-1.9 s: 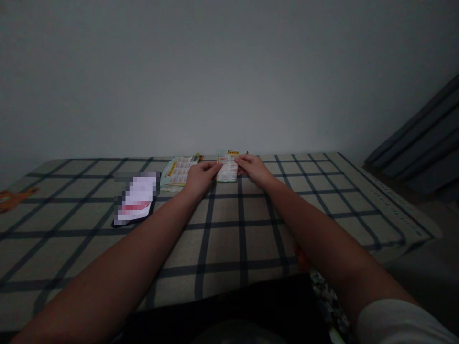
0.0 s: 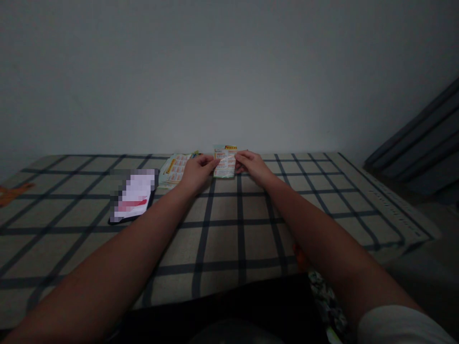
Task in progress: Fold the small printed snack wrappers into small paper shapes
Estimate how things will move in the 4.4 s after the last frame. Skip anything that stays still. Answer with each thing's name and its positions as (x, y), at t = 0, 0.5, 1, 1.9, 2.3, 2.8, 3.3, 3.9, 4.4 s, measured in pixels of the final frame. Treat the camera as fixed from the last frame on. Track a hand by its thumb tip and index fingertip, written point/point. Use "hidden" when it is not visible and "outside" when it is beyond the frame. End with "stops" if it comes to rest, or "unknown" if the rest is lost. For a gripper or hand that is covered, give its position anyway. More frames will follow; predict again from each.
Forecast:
small printed wrapper piece: (225, 162) (227, 160) (223, 156) (224, 156) (225, 153) (225, 153) (225, 156) (225, 162) (225, 164)
right hand: (232, 154)/(233, 158) (232, 156)/(235, 160) (231, 160)/(231, 160) (230, 164)/(231, 165) (232, 160)/(233, 161) (230, 164)/(231, 162) (233, 161)/(234, 162) stops

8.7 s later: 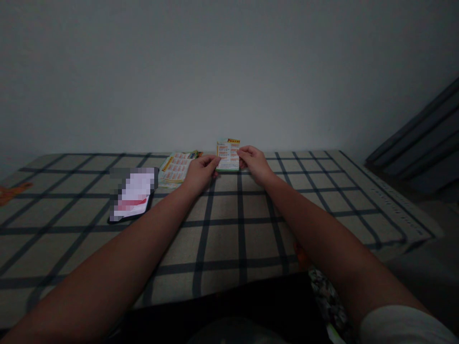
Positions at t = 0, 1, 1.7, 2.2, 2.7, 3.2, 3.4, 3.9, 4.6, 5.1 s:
small printed wrapper piece: (228, 156) (230, 157) (224, 161) (223, 161) stops
right hand: (236, 151)/(238, 154) (237, 151)/(239, 154) (230, 162)/(233, 157) (229, 164)/(232, 164) (228, 165)/(229, 166) (228, 162)/(227, 160) (230, 163)/(227, 156) (227, 165)/(226, 162) (230, 170)/(225, 167) (227, 168)/(224, 167)

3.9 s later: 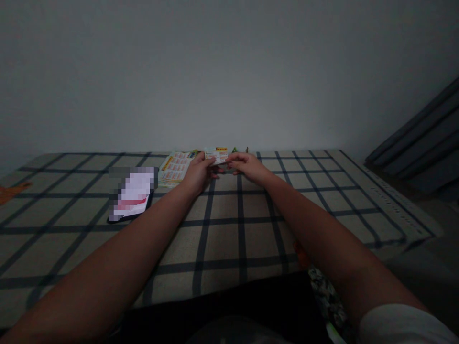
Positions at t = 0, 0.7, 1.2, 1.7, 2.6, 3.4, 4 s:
small printed wrapper piece: (219, 158) (220, 160) (219, 159) (220, 157) (225, 159) (226, 164) (227, 167)
left hand: (218, 159)/(218, 156) (218, 160)/(218, 156) (218, 159)/(219, 155) (221, 163)/(223, 156) (228, 160)/(228, 158) (227, 160)/(225, 160) (227, 163)/(225, 165)

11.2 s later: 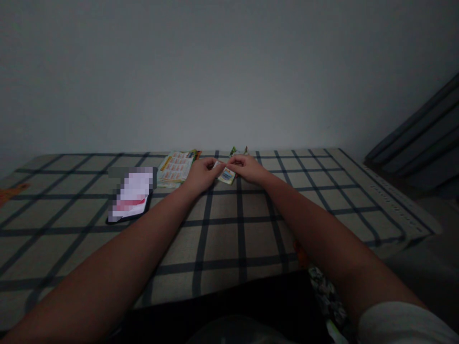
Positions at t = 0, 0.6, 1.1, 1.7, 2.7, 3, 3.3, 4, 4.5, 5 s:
small printed wrapper piece: (226, 174) (225, 170) (226, 169) (228, 171) (227, 160) (229, 160) (229, 161) (229, 163) stops
left hand: (225, 165)/(223, 169) (222, 159)/(223, 165) (224, 160)/(224, 164) (228, 165)/(225, 165) (225, 162)/(229, 159) (225, 160)/(228, 155) (225, 165)/(231, 160) (225, 161)/(230, 160) (226, 162)/(230, 154) (226, 160)/(231, 155)
right hand: (226, 167)/(228, 169) (227, 164)/(231, 168) (228, 162)/(230, 165) (227, 164)/(230, 164) (233, 159)/(236, 161) (235, 160)/(232, 156) stops

